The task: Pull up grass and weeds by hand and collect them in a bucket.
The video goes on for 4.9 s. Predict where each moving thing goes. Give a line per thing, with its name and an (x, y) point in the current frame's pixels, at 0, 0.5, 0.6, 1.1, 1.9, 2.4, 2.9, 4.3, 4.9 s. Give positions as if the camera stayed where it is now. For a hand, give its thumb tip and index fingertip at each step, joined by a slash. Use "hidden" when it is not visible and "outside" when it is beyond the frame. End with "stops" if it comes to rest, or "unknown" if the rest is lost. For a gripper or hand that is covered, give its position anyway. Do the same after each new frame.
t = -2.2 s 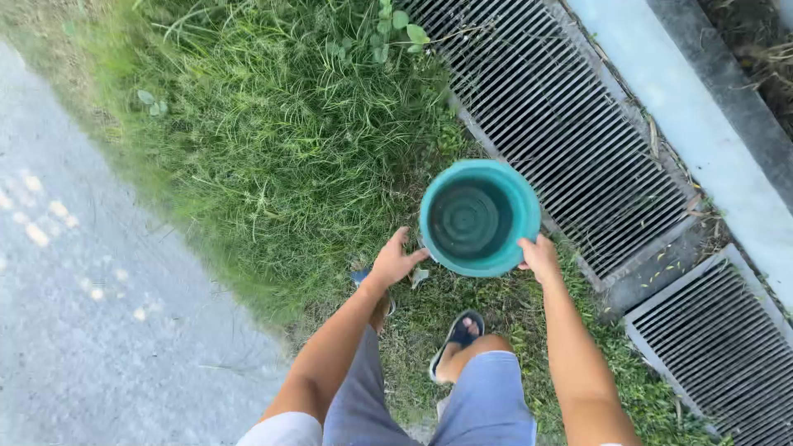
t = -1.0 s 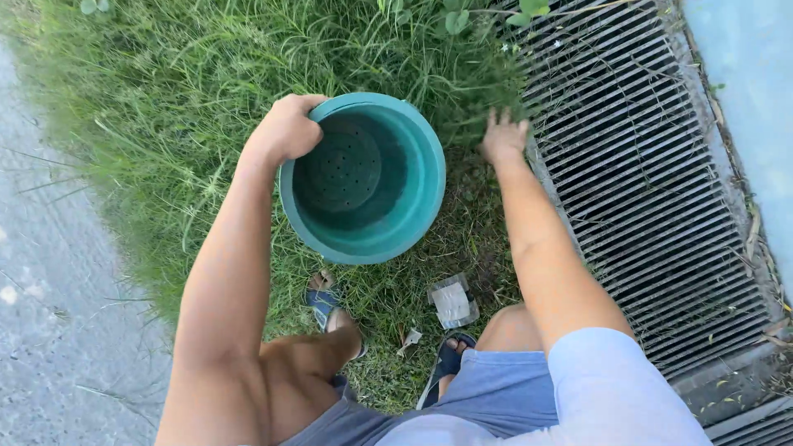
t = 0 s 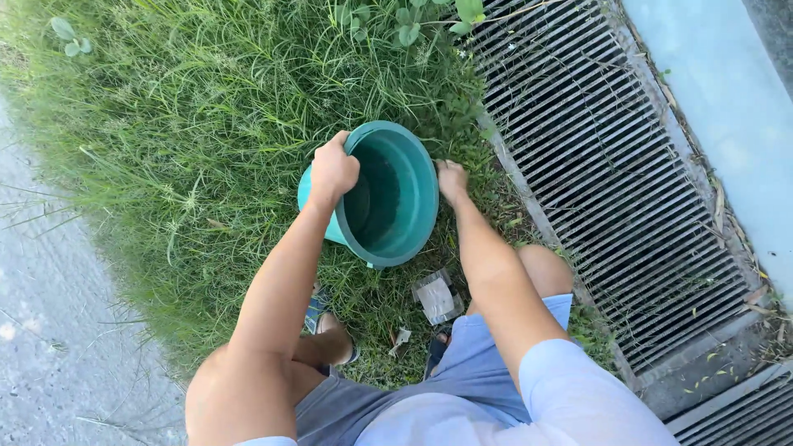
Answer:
teal plastic bucket: (374, 195) (368, 192) (371, 200) (366, 208) (360, 189) (382, 209) (393, 182) (388, 209) (391, 203)
clear plastic packaging: (436, 297) (436, 297) (436, 297) (436, 297) (422, 310) (430, 228) (391, 250) (365, 245) (368, 240)
long-stemmed grass tuft: hidden (471, 184) (479, 202) (409, 156) (403, 195) (425, 190) (453, 184) (431, 218) (431, 216)
left hand: (347, 158)/(354, 136) (342, 158)/(347, 134) (341, 163)/(342, 140) (321, 194)/(314, 192) (314, 180)/(297, 164) (336, 187)/(324, 171) (326, 169)/(321, 154) (350, 182)/(343, 168) (355, 182)/(345, 165)
right hand: (442, 161)/(442, 165) (475, 182)/(469, 189) (489, 181)/(487, 195) (383, 186)/(375, 189) (425, 287)/(424, 282) (457, 203)/(459, 187) (486, 229)/(502, 214) (467, 211)/(471, 219) (486, 171)/(481, 175)

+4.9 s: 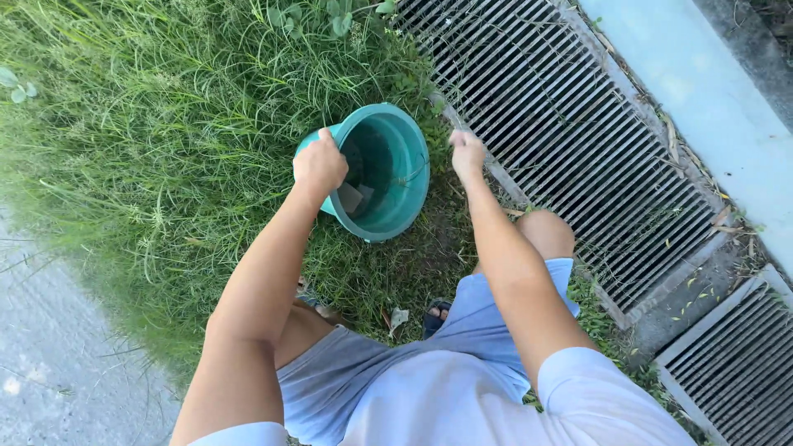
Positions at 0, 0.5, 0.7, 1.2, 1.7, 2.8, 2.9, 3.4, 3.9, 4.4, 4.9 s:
teal plastic bucket: (372, 172) (377, 168) (385, 170) (386, 182) (359, 155) (371, 184) (374, 184) (387, 185) (408, 192) (425, 194) (440, 190)
clear plastic packaging: (354, 198) (360, 196) (372, 197) (376, 204) (346, 189) (359, 223) (360, 221) (369, 222) (390, 230) (420, 245) hidden
left hand: (336, 158)/(324, 145) (337, 158)/(333, 151) (348, 168)/(337, 156) (357, 187)/(342, 175) (321, 138)/(304, 129) (319, 164)/(307, 154) (326, 164)/(313, 152) (341, 161)/(334, 149) (363, 170)/(361, 161) (374, 176)/(361, 148) (411, 203)/(392, 179)
right hand: (455, 133)/(451, 139) (398, 152)/(399, 139) (410, 130)/(410, 123) (422, 221)/(421, 225) (439, 259)/(442, 258) (441, 219)/(442, 218) (443, 220)/(443, 221) (448, 217)/(445, 219) (436, 196)/(435, 193) (499, 218)/(493, 205) (488, 229)/(502, 209)

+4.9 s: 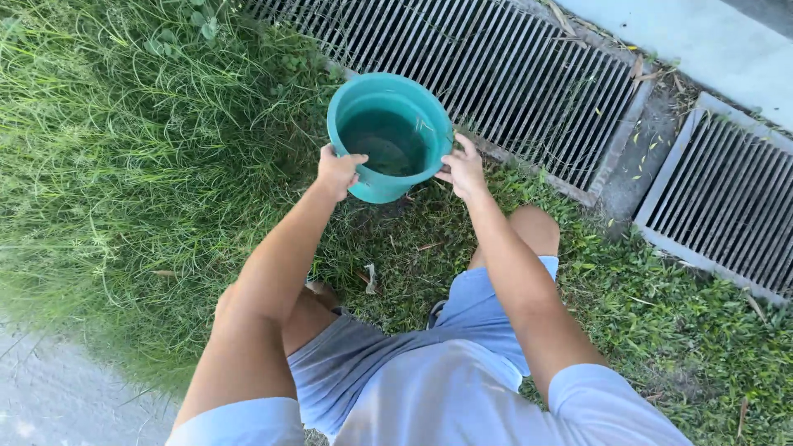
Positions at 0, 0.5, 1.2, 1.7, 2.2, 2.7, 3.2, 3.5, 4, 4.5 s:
teal plastic bucket: (389, 136) (351, 114) (370, 168) (368, 171) (370, 166) (381, 167) (467, 179) (457, 201) (459, 193) (462, 191)
left hand: (366, 157)/(344, 144) (303, 122)/(281, 92) (339, 159)/(322, 123) (333, 159)/(318, 123) (334, 154)/(320, 120) (348, 157)/(333, 133) (431, 151)/(422, 127) (435, 166)/(425, 143) (434, 151)/(426, 139) (435, 160)/(431, 144)
right hand: (444, 157)/(453, 134) (445, 180)/(445, 179) (450, 184)/(450, 181) (449, 192)/(451, 197) (452, 186)/(446, 190) (481, 131)/(476, 135) (487, 163)/(487, 159) (566, 186)/(568, 189) (515, 186)/(510, 161) (525, 202)/(526, 206)

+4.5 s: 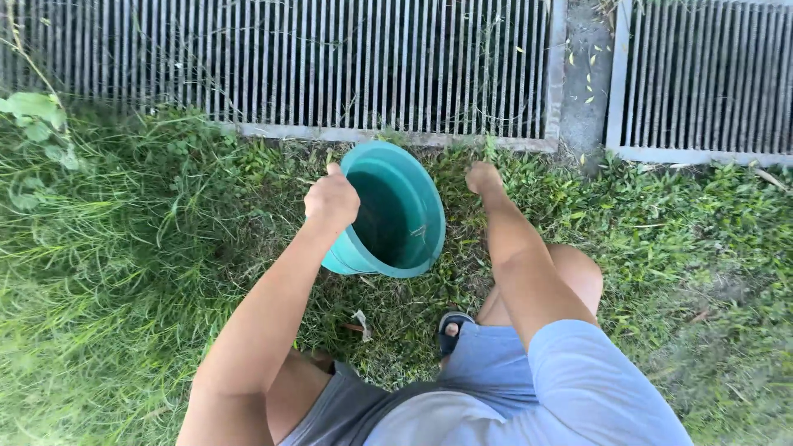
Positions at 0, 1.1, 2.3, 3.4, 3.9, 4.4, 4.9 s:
teal plastic bucket: (385, 211) (385, 206) (301, 206) (308, 205) (310, 204) (389, 187) (499, 142)
small green weed tuft: (486, 159) (503, 102) hidden hidden hidden hidden hidden
left hand: (343, 194)/(332, 180) (348, 187)/(337, 171) (254, 199)/(244, 193) (269, 196)/(255, 184) (274, 191)/(261, 181) (349, 163)/(339, 148) (431, 129)/(414, 108)
right hand: (471, 175)/(475, 177) (493, 103)/(485, 117) (393, 145)/(399, 143) (388, 169)/(395, 172) (382, 187)/(386, 186) (448, 140)/(445, 139) (578, 138)/(573, 135)

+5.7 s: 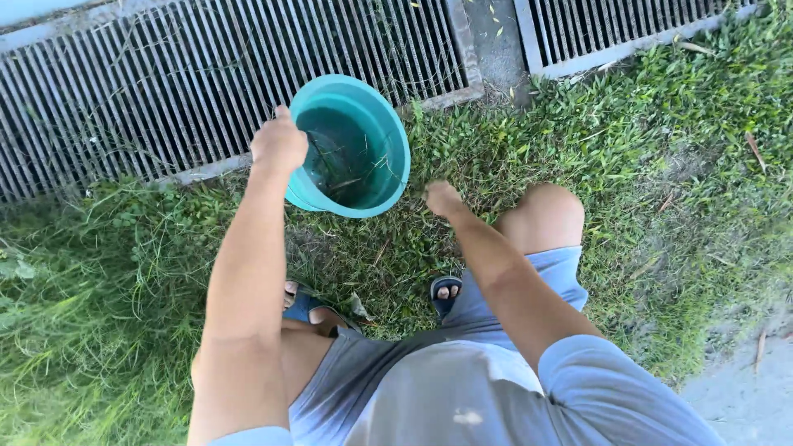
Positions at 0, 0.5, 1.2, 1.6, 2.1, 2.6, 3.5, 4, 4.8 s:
teal plastic bucket: (346, 146) (341, 175) (338, 185) (340, 182) (335, 185) (333, 181) (330, 181) stops
left hand: (298, 133)/(281, 116) (295, 166)/(278, 156) (298, 166)/(283, 156) (293, 163)/(281, 154) (286, 163)/(273, 155) (284, 163)/(271, 154) (285, 159)/(274, 151) (271, 164)/(258, 158) (269, 164)/(255, 156)
right hand: (428, 194)/(429, 197) (419, 200)/(430, 206) (426, 204)/(428, 202) (417, 203)/(425, 199) (417, 191)/(423, 201) (427, 186)/(422, 189) (355, 137)/(356, 132) (399, 178)/(394, 178) (401, 179)/(411, 182)

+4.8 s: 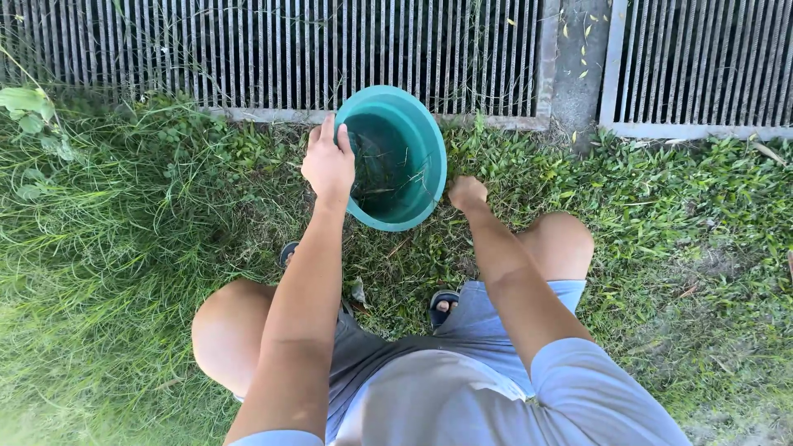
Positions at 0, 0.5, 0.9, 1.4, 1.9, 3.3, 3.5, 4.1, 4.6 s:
right hand: (449, 180)/(457, 186) (481, 154)/(470, 151) (450, 121)/(450, 123) (476, 164)/(478, 161) (470, 176)/(475, 175) (463, 164)/(461, 168) (455, 174)/(451, 172) (453, 177)/(455, 175) (466, 110)/(461, 109)

